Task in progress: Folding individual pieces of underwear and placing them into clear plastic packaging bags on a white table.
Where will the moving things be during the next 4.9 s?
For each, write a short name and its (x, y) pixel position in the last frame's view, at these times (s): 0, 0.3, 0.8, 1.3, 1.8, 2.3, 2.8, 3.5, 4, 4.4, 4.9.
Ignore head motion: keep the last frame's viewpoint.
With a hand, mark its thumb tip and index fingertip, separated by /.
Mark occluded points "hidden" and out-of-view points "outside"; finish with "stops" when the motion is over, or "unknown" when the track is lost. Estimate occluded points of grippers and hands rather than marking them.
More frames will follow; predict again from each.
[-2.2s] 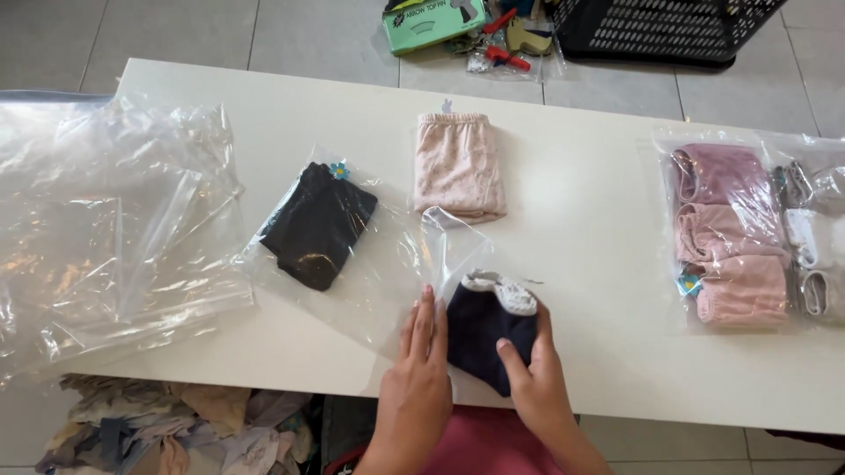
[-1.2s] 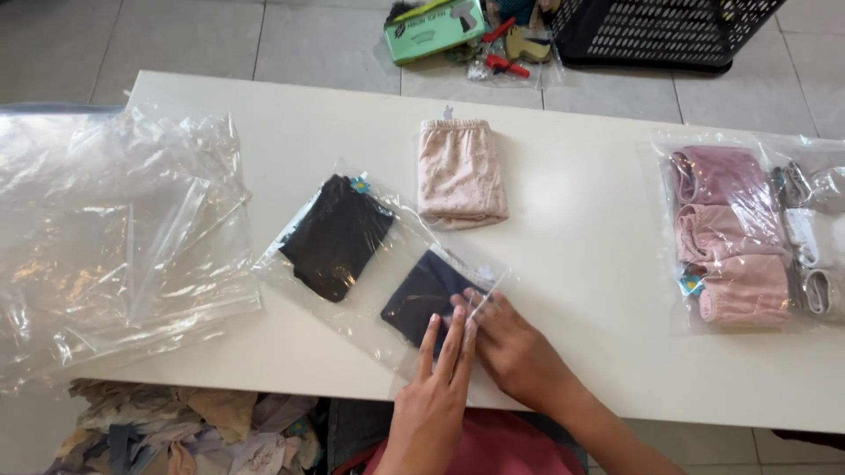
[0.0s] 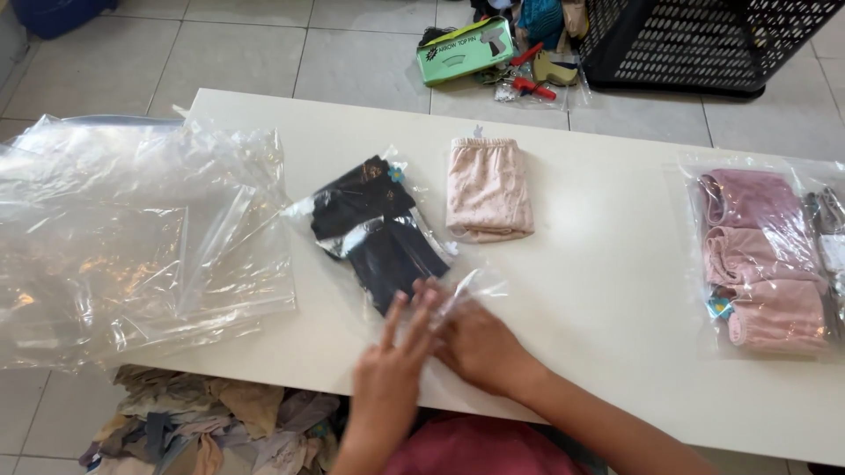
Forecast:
navy underwear with white waistband: (396, 261) (364, 217) stops
clear plastic zip bag: (391, 243) (365, 212) stops
folded black underwear with flower tag: (359, 201) (362, 151) stops
folded pale pink underwear: (488, 189) (488, 189) (490, 187) (564, 223) (366, 412) (264, 443) (264, 443) (264, 443) (264, 443) (264, 443) hidden
black briefs with flower tag: hidden hidden hidden hidden hidden hidden hidden outside (460, 412) (571, 341) (549, 340)
left hand: (388, 361)/(448, 314) (341, 343)/(381, 300) outside/(152, 462) outside outside outside outside outside (478, 407)/(454, 349) (511, 304)/(510, 306) (471, 305)/(468, 285)
right hand: (429, 346)/(418, 305) (471, 369)/(452, 352) (507, 187)/(531, 184) (585, 219)/(578, 198) (361, 404)/(344, 375) outside outside (339, 474)/(323, 472) (472, 389)/(469, 386) (644, 304)/(641, 284) (617, 296)/(612, 288)

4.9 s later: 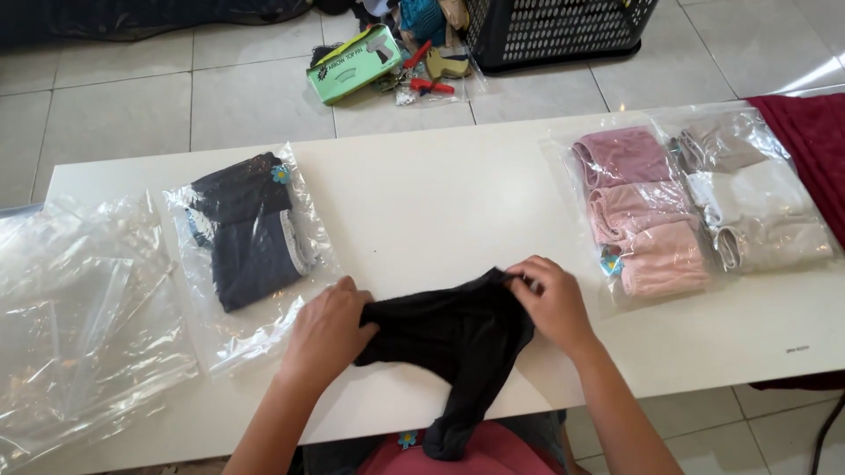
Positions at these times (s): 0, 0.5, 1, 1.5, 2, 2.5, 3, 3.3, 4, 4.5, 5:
black briefs with flower tag: (456, 340) (471, 185) (456, 288) (458, 289) (456, 288) (444, 302) (453, 307) (448, 296) (445, 290) (450, 273) (452, 283)
left hand: (371, 326)/(367, 306) (320, 220)/(334, 206) (349, 264)/(349, 253) (373, 270)/(369, 267) (356, 261)/(360, 245) (337, 276)/(338, 275) (354, 252)/(343, 262) (370, 236)/(364, 239) (409, 252)/(409, 230) (451, 306)/(451, 256) (457, 364)/(472, 339)
right hand: (513, 282)/(507, 275) (594, 216)/(591, 202) (531, 235)/(530, 227) (501, 197)/(495, 191) (558, 209)/(551, 197) (571, 249)/(568, 239) (566, 237)/(560, 217) (524, 226)/(524, 215) (500, 248)/(491, 221) (479, 328)/(460, 286) (504, 353)/(481, 340)

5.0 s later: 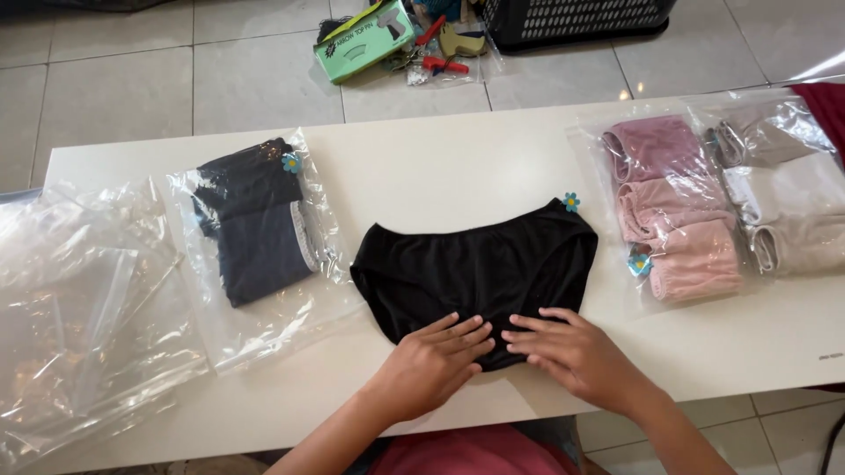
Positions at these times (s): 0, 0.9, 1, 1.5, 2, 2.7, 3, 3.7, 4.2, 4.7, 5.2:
black briefs with flower tag: (473, 280) (469, 275) (469, 274) (490, 263) (496, 262) (492, 265) (497, 268) (495, 271) (488, 276) (488, 262) (485, 244)
left hand: (479, 364)/(494, 339) (416, 294)/(401, 249) (410, 293)/(397, 251) (466, 364)/(443, 349) (497, 380)/(514, 337) (474, 380)/(466, 399) (492, 353)/(487, 336) (418, 353)/(434, 345) (456, 334)/(466, 325) (458, 320)/(416, 248) (504, 314)/(505, 272)
right hand: (527, 354)/(503, 339) (498, 232)/(499, 231) (512, 228)/(512, 222) (523, 192)/(511, 175) (487, 223)/(469, 190) (554, 185)/(550, 184) (520, 234)/(506, 218) (485, 400)/(464, 367) (524, 360)/(516, 362) (520, 288)/(519, 257) (491, 309)/(485, 258)

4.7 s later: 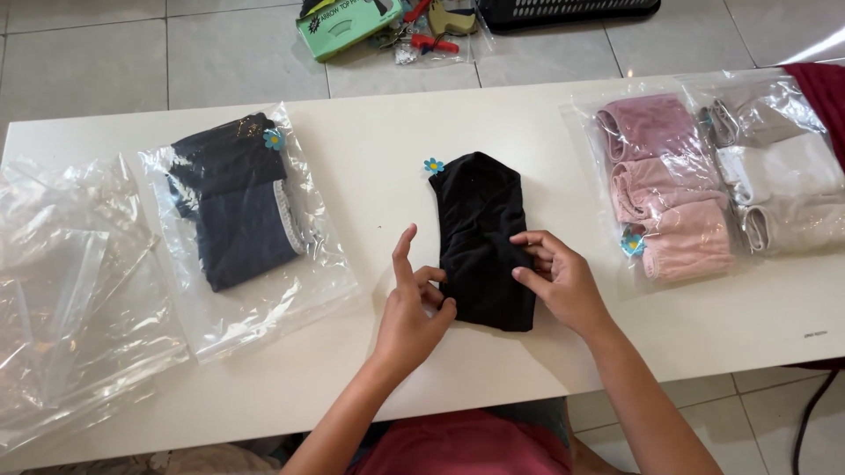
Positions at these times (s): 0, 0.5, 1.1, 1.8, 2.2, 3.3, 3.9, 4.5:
black briefs with flower tag: (482, 244) (479, 225) (486, 260) (481, 285) (477, 282) (459, 355) (453, 369) (467, 369)
left hand: (450, 304)/(407, 229) (497, 297)/(499, 254) (463, 303)/(461, 261) (473, 325)/(470, 295) (431, 325)/(423, 306) (451, 335)/(456, 332) (443, 336)/(471, 322) (472, 366)/(475, 313)
right hand: (514, 271)/(513, 240) (484, 292)/(479, 240) (479, 178)/(483, 155) (467, 277)/(468, 273) (459, 304)/(465, 308) (495, 314)/(489, 309) (477, 339)/(476, 344) (478, 338)/(482, 338)

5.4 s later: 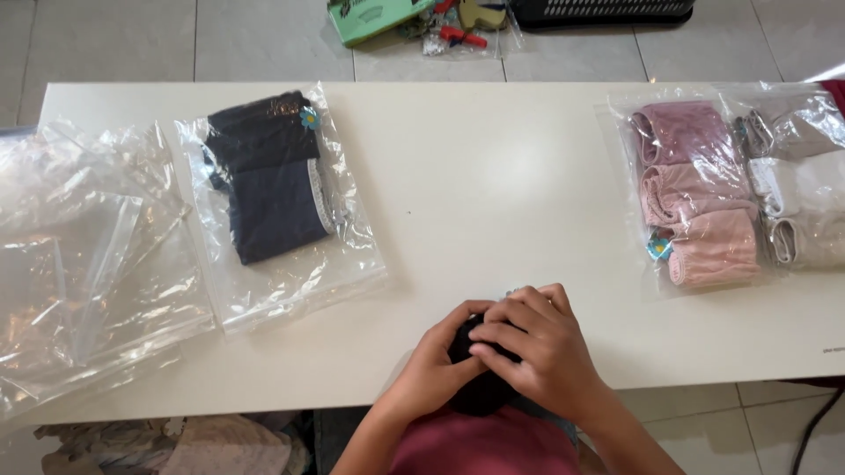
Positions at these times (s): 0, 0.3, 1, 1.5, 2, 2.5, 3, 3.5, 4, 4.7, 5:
navy underwear with white waistband: (280, 210) (280, 210) (280, 210) (280, 210) (280, 210) (280, 210) (280, 210) (280, 210) (280, 210) (288, 221) (317, 239)
clear plastic zip bag: (280, 208) (280, 208) (280, 208) (280, 208) (280, 208) (280, 208) (280, 208) (280, 208) (280, 208) (288, 211) (315, 235)
folded black underwear with flower tag: (261, 132) (261, 132) (261, 132) (261, 132) (261, 132) (261, 132) (261, 132) (261, 132) (261, 132) (255, 149) (255, 185)
black briefs with flower tag: (481, 363) (482, 367) (483, 364) (481, 372) (486, 360) (485, 356) (476, 356) (487, 361) (483, 356) (503, 316) (481, 318)
left hand: (486, 355)/(504, 316) (487, 357)/(504, 326) (486, 355)/(499, 320) (484, 356)/(500, 324) (480, 342)/(485, 326) (480, 350)/(482, 339) (468, 342)/(459, 317) (452, 351)/(462, 334) (464, 338)/(452, 322) (297, 303)/(297, 294) (361, 311)/(374, 294)
right hand: (474, 341)/(477, 340) (482, 341)/(489, 349) (472, 348)/(482, 339) (468, 346)/(478, 351) (503, 338)/(503, 328) (508, 331)/(490, 294) (502, 328)/(503, 325) (504, 331)/(503, 328) (508, 323)/(455, 286) (543, 297)/(511, 288) (516, 310)/(491, 290)

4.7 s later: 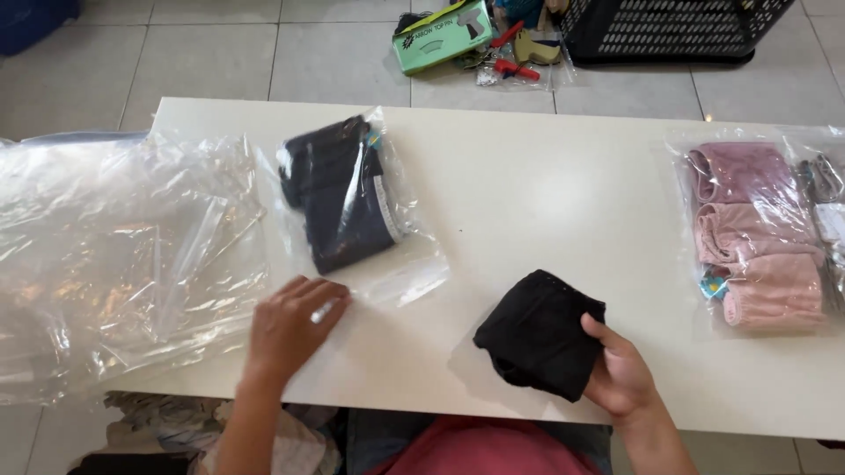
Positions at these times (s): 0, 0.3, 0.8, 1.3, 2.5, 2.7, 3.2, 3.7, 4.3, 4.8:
navy underwear with white waistband: (351, 224) (377, 242) (380, 249) (372, 260) (364, 247) (364, 243) (367, 238) (375, 229) (380, 230) (384, 236)
clear plastic zip bag: (353, 215) (376, 238) (369, 234) (372, 252) (368, 244) (369, 241) (367, 234) (378, 232) (385, 236) (391, 241)
folded black underwear with flower tag: (329, 158) (327, 189) (322, 196) (311, 218) (315, 206) (319, 202) (326, 189) (344, 177) (347, 178) (357, 182)
black briefs with flower tag: (541, 334) (519, 334) (483, 312) (455, 286) (425, 281) (422, 277) (413, 277) (412, 276) (419, 280) (421, 288)
left hand: (348, 301)/(349, 293) (406, 314)/(420, 299) (401, 333)/(422, 281) (437, 336)/(463, 296) (426, 351)/(466, 312) (423, 347)/(461, 313) (424, 322)/(419, 303) (406, 311)/(414, 309) (400, 324)/(418, 332) (422, 361)/(420, 348)
right hand: (583, 319)/(550, 307) (556, 329)/(530, 307) (499, 306)/(494, 286) (473, 289)/(471, 289) (441, 322)/(413, 298) (434, 316)/(405, 287) (440, 300)/(426, 285) (449, 303)/(441, 293) (467, 309)/(461, 314) (501, 330)/(485, 322)

